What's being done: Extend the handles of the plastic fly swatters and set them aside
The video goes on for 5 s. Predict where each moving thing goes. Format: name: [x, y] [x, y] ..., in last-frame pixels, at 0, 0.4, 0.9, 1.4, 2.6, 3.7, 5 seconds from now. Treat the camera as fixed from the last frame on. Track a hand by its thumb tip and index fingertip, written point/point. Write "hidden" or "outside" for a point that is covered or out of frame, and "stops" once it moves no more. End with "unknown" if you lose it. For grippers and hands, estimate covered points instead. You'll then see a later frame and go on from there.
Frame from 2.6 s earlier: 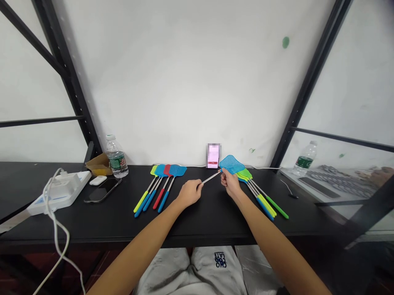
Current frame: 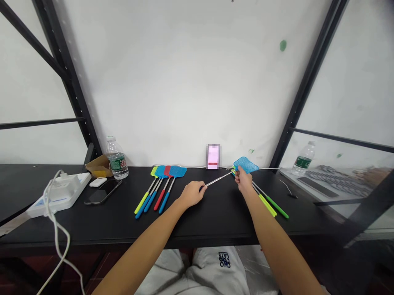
blue fly swatter: [226, 175] [226, 175] [220, 176] [219, 177] [191, 156] [184, 180] [174, 187]
green fly swatter: [262, 191] [262, 191] [262, 191] [262, 191] [262, 191] [262, 191] [206, 186]
left hand: [206, 187]/[205, 190] [204, 187]/[203, 192] [203, 186]/[202, 191] [203, 186]/[202, 191] [190, 173]/[192, 177] [185, 185]/[182, 186] [194, 185]/[191, 181]
right hand: [237, 165]/[239, 171] [236, 168]/[238, 173] [225, 170]/[227, 176] [224, 171]/[226, 177] [224, 170]/[226, 174] [247, 179]/[248, 178] [208, 180]/[205, 178]

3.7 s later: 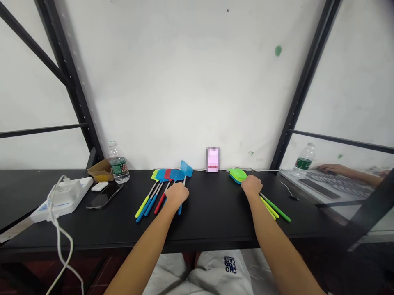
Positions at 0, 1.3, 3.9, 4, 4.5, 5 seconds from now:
blue fly swatter: [184, 183] [175, 190] stops
green fly swatter: [263, 195] [206, 189] [231, 171] stops
green handle grip: [281, 212] hidden [202, 188] stops
left hand: [186, 188]/[182, 189] [194, 188]/[191, 184] [200, 192]/[197, 193] stops
right hand: [247, 181]/[248, 180] [208, 183]/[205, 181] [222, 170]/[222, 180] stops

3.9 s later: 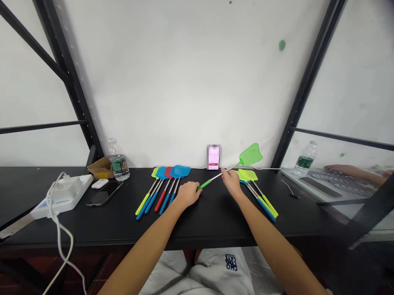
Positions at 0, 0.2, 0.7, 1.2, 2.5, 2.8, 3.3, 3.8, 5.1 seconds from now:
green fly swatter: [231, 169] [231, 168] [230, 169] [230, 169] [233, 168] [232, 167] [230, 168] [227, 168] [221, 172]
right hand: [222, 168]/[222, 178] [222, 168]/[222, 178] [221, 169]/[221, 178] [220, 169]/[222, 176] [222, 172]/[222, 179] [220, 172]/[221, 180] [219, 173]/[222, 182] [217, 174]/[220, 182] [210, 178]/[214, 186]

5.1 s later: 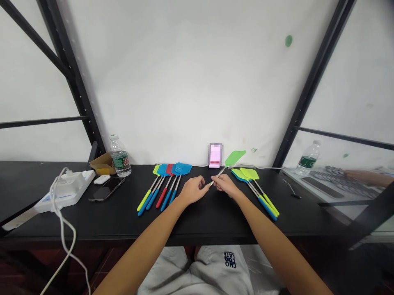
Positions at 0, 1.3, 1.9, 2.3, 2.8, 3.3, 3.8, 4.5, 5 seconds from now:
green fly swatter: [223, 170] [214, 178] [211, 180] [212, 178] [232, 165] [226, 170] [222, 169] [214, 174] [213, 176]
left hand: [209, 185]/[204, 187] [208, 187]/[203, 192] [206, 186]/[204, 191] [208, 184]/[206, 190] [208, 181]/[204, 189] [200, 182]/[199, 188] [200, 183]/[198, 188] [208, 184]/[205, 190] [209, 184]/[205, 191]
right hand: [212, 176]/[215, 184] [213, 172]/[214, 181] [207, 177]/[209, 187] [209, 175]/[211, 184] [225, 165]/[225, 173] [219, 175]/[220, 179] [220, 176]/[221, 181] [214, 175]/[214, 174] [214, 175]/[214, 178]

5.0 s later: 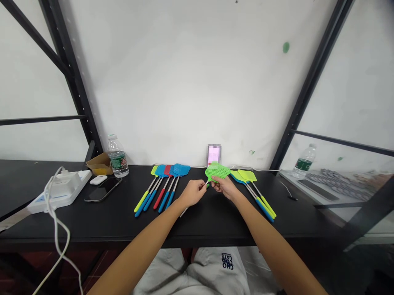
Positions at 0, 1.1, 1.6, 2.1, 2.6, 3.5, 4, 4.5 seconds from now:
green fly swatter: [212, 178] [212, 177] [210, 179] [226, 177] [230, 176] [229, 176] [223, 177] [219, 178]
right hand: [212, 177]/[212, 180] [211, 178]/[211, 184] [206, 180]/[209, 186] [229, 169]/[232, 175] [239, 171]/[236, 175] unknown

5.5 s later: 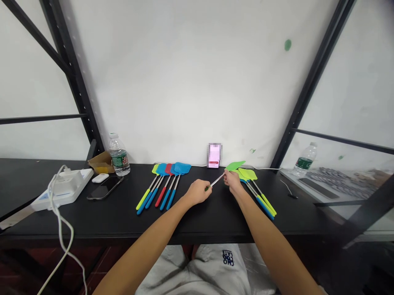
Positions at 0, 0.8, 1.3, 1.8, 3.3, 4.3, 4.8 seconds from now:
green fly swatter: [220, 177] [227, 177] [227, 175] [221, 176] [219, 176] [194, 172] [186, 181]
green handle grip: [206, 188] [203, 191] [203, 189] [203, 189] [202, 188] [193, 201] [183, 203]
left hand: [211, 188]/[208, 194] [208, 190]/[205, 193] [207, 189]/[204, 194] [207, 188]/[205, 193] [207, 188]/[206, 190] [195, 180]/[193, 185] [188, 187]/[186, 185]
right hand: [225, 169]/[227, 174] [236, 168]/[235, 171] [235, 167]/[234, 171] [225, 169]/[226, 173] [223, 168]/[223, 172] [238, 173]/[238, 173] [242, 180]/[247, 178]

